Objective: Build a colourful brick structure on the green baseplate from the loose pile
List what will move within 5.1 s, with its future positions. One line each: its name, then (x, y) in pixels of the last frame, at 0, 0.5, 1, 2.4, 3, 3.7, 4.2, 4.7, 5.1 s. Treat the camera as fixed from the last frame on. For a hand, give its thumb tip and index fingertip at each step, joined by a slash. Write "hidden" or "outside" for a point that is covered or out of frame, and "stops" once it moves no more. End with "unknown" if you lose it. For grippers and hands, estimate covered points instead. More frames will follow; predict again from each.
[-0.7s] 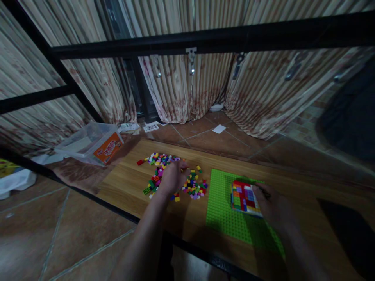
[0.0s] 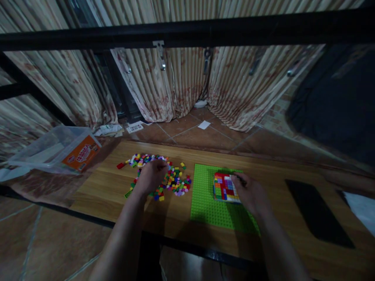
small light blue brick: hidden (212, 180) (199, 179) (184, 177) hidden hidden hidden hidden hidden
flat red brick: (121, 165) (121, 165) (121, 165) (121, 165) (129, 168) (139, 171) hidden hidden hidden
left hand: (168, 169)/(170, 170) (211, 179)/(214, 180) (197, 177)/(199, 181) (150, 170)/(154, 163) (129, 167)/(132, 158) (144, 175)/(149, 168) (148, 174)/(152, 169) (151, 173)/(155, 173) (154, 168)/(156, 168)

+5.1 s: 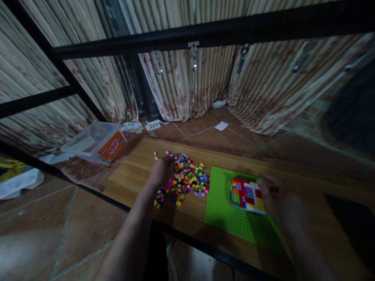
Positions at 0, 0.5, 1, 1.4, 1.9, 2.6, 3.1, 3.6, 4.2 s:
small white, blue and orange brick stack: hidden (207, 180) (215, 178) (211, 180) (195, 173) (202, 175) (203, 174) (203, 174) (197, 174)
left hand: (175, 165)/(176, 165) (206, 178)/(205, 186) (224, 186)/(218, 184) (221, 189)/(213, 187) (202, 181)/(198, 179) (209, 185)/(204, 178) (208, 182)/(203, 176) (210, 183)/(205, 178) (203, 181)/(201, 177)
right hand: (258, 180)/(261, 178) (216, 187)/(211, 175) (220, 177)/(217, 177) (217, 179)/(215, 179) (203, 179)/(200, 175) (205, 174)/(202, 173) (211, 171)/(204, 173) stops

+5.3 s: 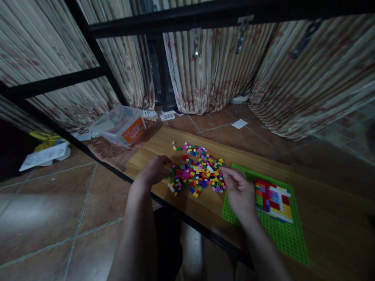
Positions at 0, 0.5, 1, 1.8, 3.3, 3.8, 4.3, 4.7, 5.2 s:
small dark green brick: hidden (174, 166) (239, 177) (265, 187) (260, 188) (261, 186) (260, 187) hidden hidden
left hand: (168, 172)/(171, 166) (173, 170)/(174, 163) (239, 186)/(237, 176) (256, 187)/(262, 184) (261, 192)/(267, 186) (261, 191)/(265, 185) (243, 171)/(246, 167) (246, 169)/(251, 167) (211, 155)/(214, 151)
right hand: (225, 174)/(219, 170) (225, 177)/(220, 172) (237, 183)/(238, 169) (275, 193)/(276, 178) (268, 183)/(270, 178) (271, 184)/(271, 178) (312, 186)/(300, 181) (274, 186)/(265, 181) (241, 188)/(234, 185)

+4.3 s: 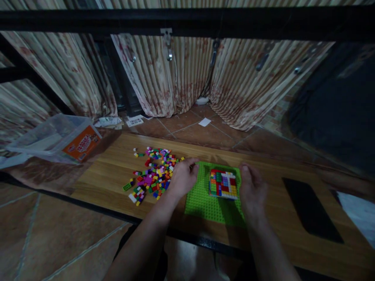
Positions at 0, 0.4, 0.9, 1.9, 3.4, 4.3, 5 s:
green baseplate with brick structure: (216, 193) (216, 193) (216, 193) (216, 193) (216, 193) (216, 193) (219, 218)
left hand: (198, 167)/(201, 162) (199, 164)/(204, 161) (166, 158)/(169, 153) (153, 193)/(150, 188) (223, 182)/(232, 174) (224, 182)/(228, 174) (229, 202)/(234, 195)
right hand: (245, 168)/(240, 165) (219, 174)/(215, 172) (195, 183)/(191, 181) (237, 181)/(228, 176) (269, 207)/(261, 201) (269, 207)/(263, 202) (271, 208)/(267, 202)

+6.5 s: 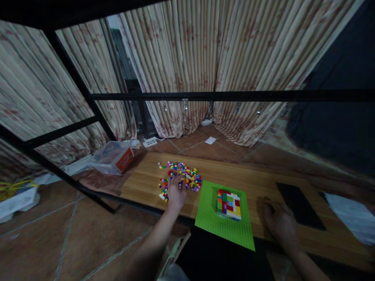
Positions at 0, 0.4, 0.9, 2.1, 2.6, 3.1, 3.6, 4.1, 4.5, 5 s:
multicoloured brick cluster: (163, 195) (163, 195) (163, 195) (163, 195) (163, 195) (163, 195) (163, 195) (163, 195) (164, 193) (166, 182)
left hand: (184, 184)/(186, 177) (185, 179)/(191, 176) (192, 181)/(195, 181) (222, 199)/(222, 195) (219, 192)/(221, 197) (221, 193)/(220, 195) (218, 195)/(221, 197) (161, 200)/(160, 195) (163, 194)/(164, 191) (168, 184)/(168, 182)

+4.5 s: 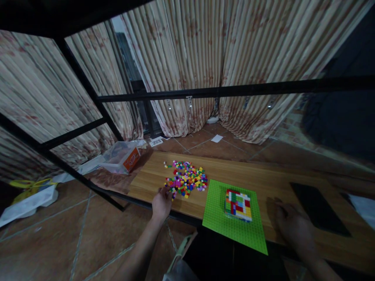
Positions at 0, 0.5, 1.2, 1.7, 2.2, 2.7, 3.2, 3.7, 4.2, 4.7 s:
multicoloured brick cluster: (171, 192) (173, 181) (188, 191) (210, 214) (219, 225) (228, 225) (232, 223) (220, 222) (219, 233) (207, 212)
small green and white brick piece: hidden hidden hidden hidden hidden hidden hidden (237, 220) (234, 227) (215, 202)
left hand: (170, 193)/(171, 189) (174, 183)/(175, 181) (189, 191)/(192, 190) (210, 210)/(214, 213) (218, 212)/(226, 226) (231, 225)/(229, 222) (232, 222)/(231, 219) (224, 209)/(229, 220) (232, 224)/(232, 228) (214, 203)/(215, 205)
right hand: (279, 208)/(276, 206) (279, 208)/(276, 204) (279, 205)/(276, 203) (221, 217)/(212, 205) (228, 227)/(222, 224) (237, 228)/(229, 225) (241, 228)/(234, 221) (242, 222)/(237, 218) (238, 225)/(234, 224) (253, 201)/(250, 201)

